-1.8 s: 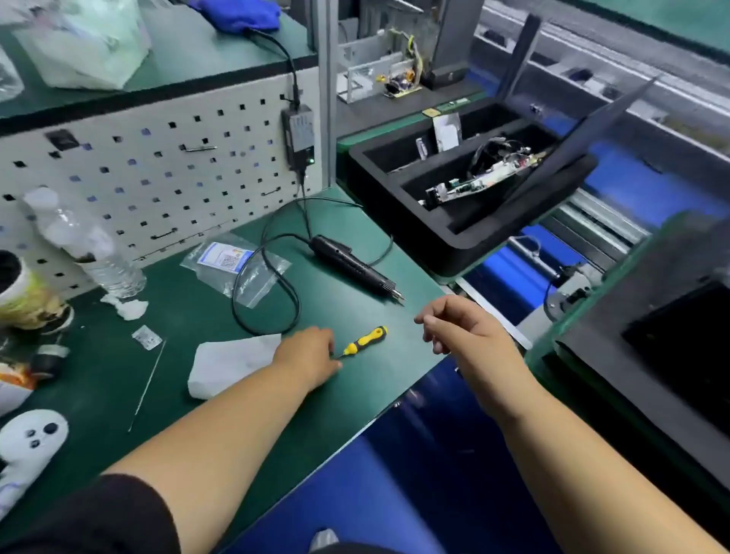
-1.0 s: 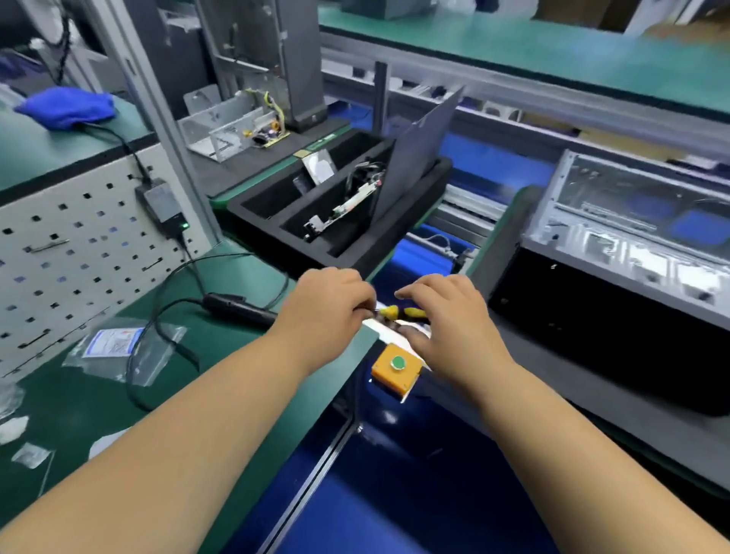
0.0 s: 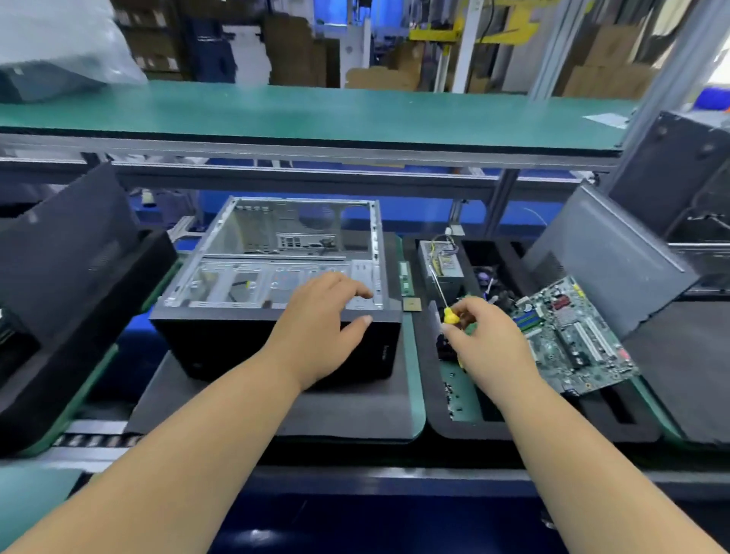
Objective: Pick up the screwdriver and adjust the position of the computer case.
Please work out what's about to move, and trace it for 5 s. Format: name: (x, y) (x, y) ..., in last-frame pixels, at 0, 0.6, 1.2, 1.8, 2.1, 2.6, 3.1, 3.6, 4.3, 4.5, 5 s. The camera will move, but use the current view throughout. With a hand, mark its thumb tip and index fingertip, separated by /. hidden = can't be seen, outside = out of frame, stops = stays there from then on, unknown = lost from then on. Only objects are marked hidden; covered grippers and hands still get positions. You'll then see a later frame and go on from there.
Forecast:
yellow and black screwdriver: (449, 315) (507, 364) (507, 374) hidden hidden hidden hidden hidden hidden hidden (481, 359)
open computer case: (283, 280) (283, 280) (283, 280) (283, 280) (292, 281) (294, 281) (290, 273) (292, 199) (292, 213) (291, 223) (293, 222)
left hand: (365, 317)/(369, 296) (424, 306)/(432, 296) (425, 305)/(435, 297) (318, 276)/(323, 262) (242, 254)/(235, 228) (217, 240)/(201, 243) (213, 251)/(209, 257) (210, 208)/(208, 195) (205, 245)/(195, 221) (204, 257)/(195, 231) (197, 257)/(204, 251)
right hand: (442, 322)/(451, 324) (505, 366)/(512, 362) (498, 372)/(512, 370) (404, 275)/(407, 281) (365, 258)/(387, 260) (361, 253)/(387, 261) (378, 265)/(374, 262) (369, 214)/(369, 202) (359, 246)/(374, 222) (362, 259)/(381, 243) (356, 304)/(371, 283)

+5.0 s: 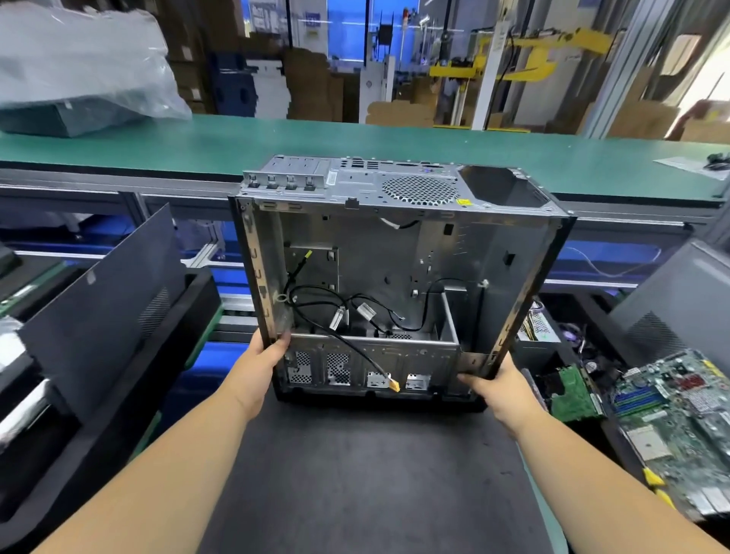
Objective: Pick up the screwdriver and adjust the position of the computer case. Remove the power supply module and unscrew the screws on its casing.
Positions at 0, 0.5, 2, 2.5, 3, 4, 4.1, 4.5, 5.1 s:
open computer case: (390, 286) (387, 256) (368, 240) (374, 240) (377, 234) stops
gray power supply module: (534, 331) (534, 331) (534, 331) (534, 331) (534, 331) (534, 331) (534, 331) (534, 331) (530, 315)
left hand: (288, 331)/(287, 318) (298, 296)/(294, 286) (393, 328)/(338, 311) (392, 289)/(335, 288) (385, 298)/(338, 284) (444, 352)/(447, 341) (452, 351)/(456, 341) (470, 340)/(480, 331) (466, 341)/(475, 331)
right hand: (459, 382)/(472, 356) (447, 342)/(463, 320) (465, 346)/(476, 321) (462, 318)/(471, 302) (458, 313)/(460, 308) (540, 371)/(531, 366) (545, 358)/(541, 355) (522, 323)/(556, 317) (511, 320)/(545, 294)

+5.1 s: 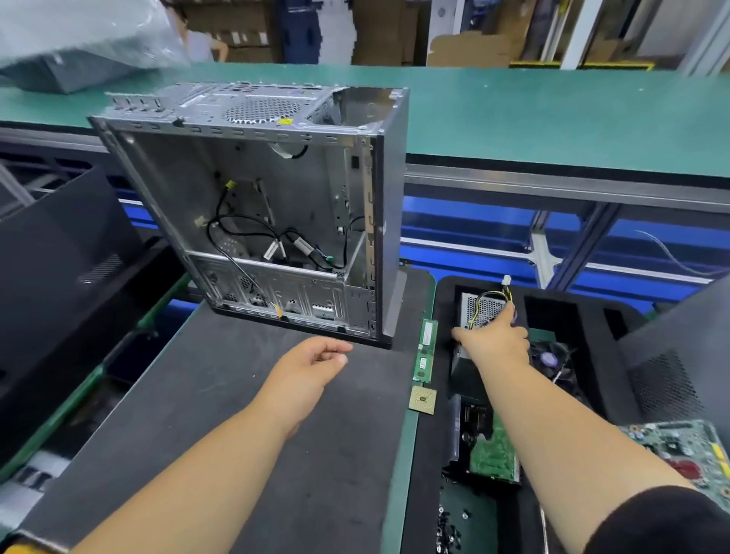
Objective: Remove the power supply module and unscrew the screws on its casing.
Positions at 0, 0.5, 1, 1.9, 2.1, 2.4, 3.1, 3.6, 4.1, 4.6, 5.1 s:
yellow and black screwdriver: outside outside outside outside outside outside outside outside outside outside (440, 419)
gray power supply module: (481, 329) (495, 321) (418, 434) (138, 458) (165, 455) (193, 446) (215, 468) stops
left hand: (342, 359)/(353, 350) (376, 361)/(384, 345) (350, 347)/(355, 331) (151, 377)/(180, 402) (158, 384)/(182, 413) (182, 388)/(205, 410) (207, 409)/(201, 427) (279, 436)/(299, 408) (401, 493)/(430, 478) (422, 498)/(455, 498) (315, 428)/(322, 415)
right hand: (455, 332)/(514, 304) (504, 295)/(566, 267) (455, 410)/(499, 298) (200, 402)/(227, 355) (243, 373)/(277, 348) (271, 374)/(280, 364) (295, 377)/(309, 381) (395, 435)/(384, 433) outside outside (459, 422)/(453, 428)

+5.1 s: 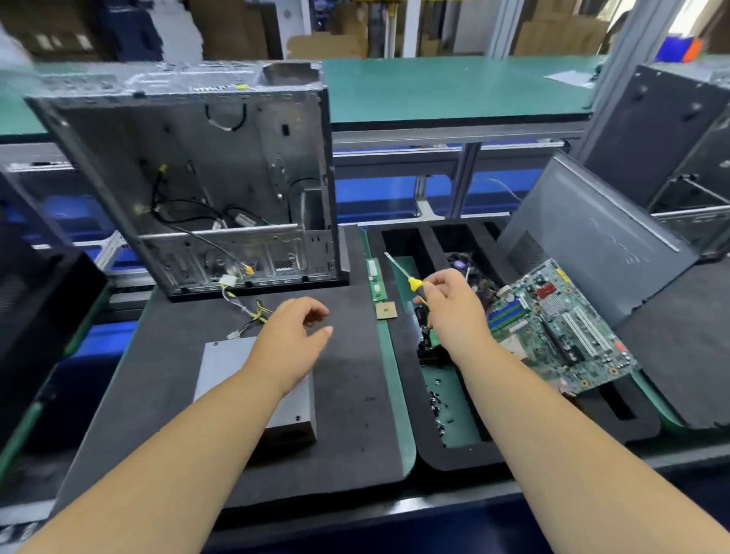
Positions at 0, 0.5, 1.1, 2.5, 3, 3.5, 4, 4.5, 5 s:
yellow and black screwdriver: (415, 283) (329, 291) (297, 303) (269, 290) (262, 286) (271, 289) (276, 288) (274, 289) (269, 288)
left hand: (326, 328)/(329, 316) (292, 335)/(297, 325) (291, 339)/(294, 332) (298, 330)/(294, 331) stops
right hand: (426, 283)/(424, 287) (343, 305)/(336, 295) (303, 280)/(315, 294) (270, 249)/(266, 265) (266, 241)/(253, 258) (273, 239)/(275, 258) (289, 235)/(264, 261) (279, 241)/(269, 257) (271, 244)/(272, 259)

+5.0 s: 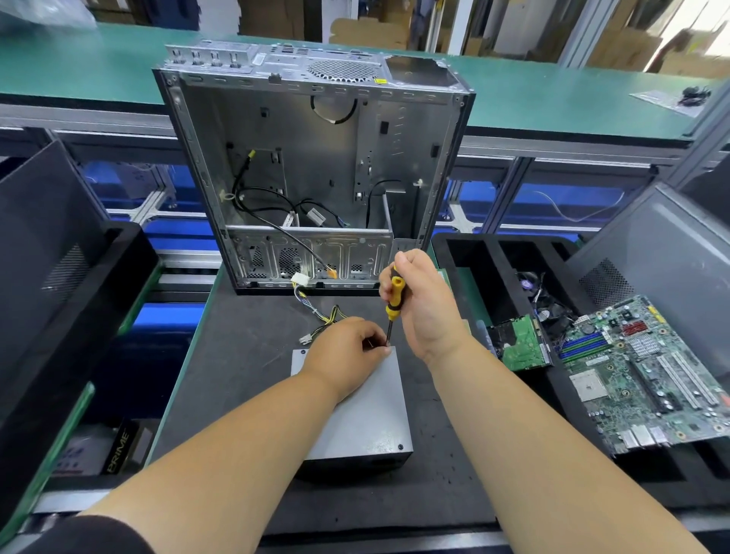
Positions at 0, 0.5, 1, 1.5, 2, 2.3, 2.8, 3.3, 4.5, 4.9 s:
right hand: (394, 259)/(392, 275) (404, 253)/(390, 274) (400, 261)/(378, 274) (393, 260)/(393, 278) (399, 255)/(372, 277) (390, 264)/(380, 280) (405, 258)/(399, 277) (407, 256)/(395, 274) (398, 263)/(385, 277) (420, 247)/(397, 274)

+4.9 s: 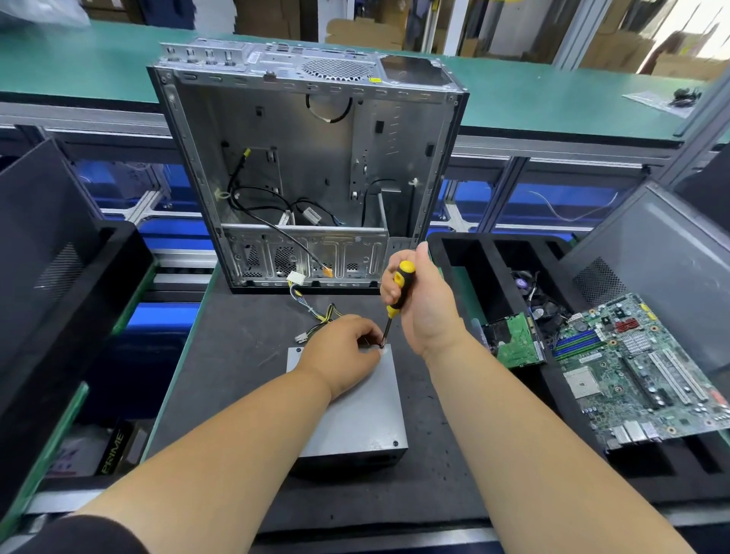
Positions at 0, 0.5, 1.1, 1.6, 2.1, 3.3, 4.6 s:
right hand: (414, 245)/(392, 272) (415, 248)/(387, 275) (393, 258)/(381, 274) (403, 250)/(380, 275) (390, 256)/(375, 272) (398, 258)/(385, 272) (407, 257)/(387, 283)

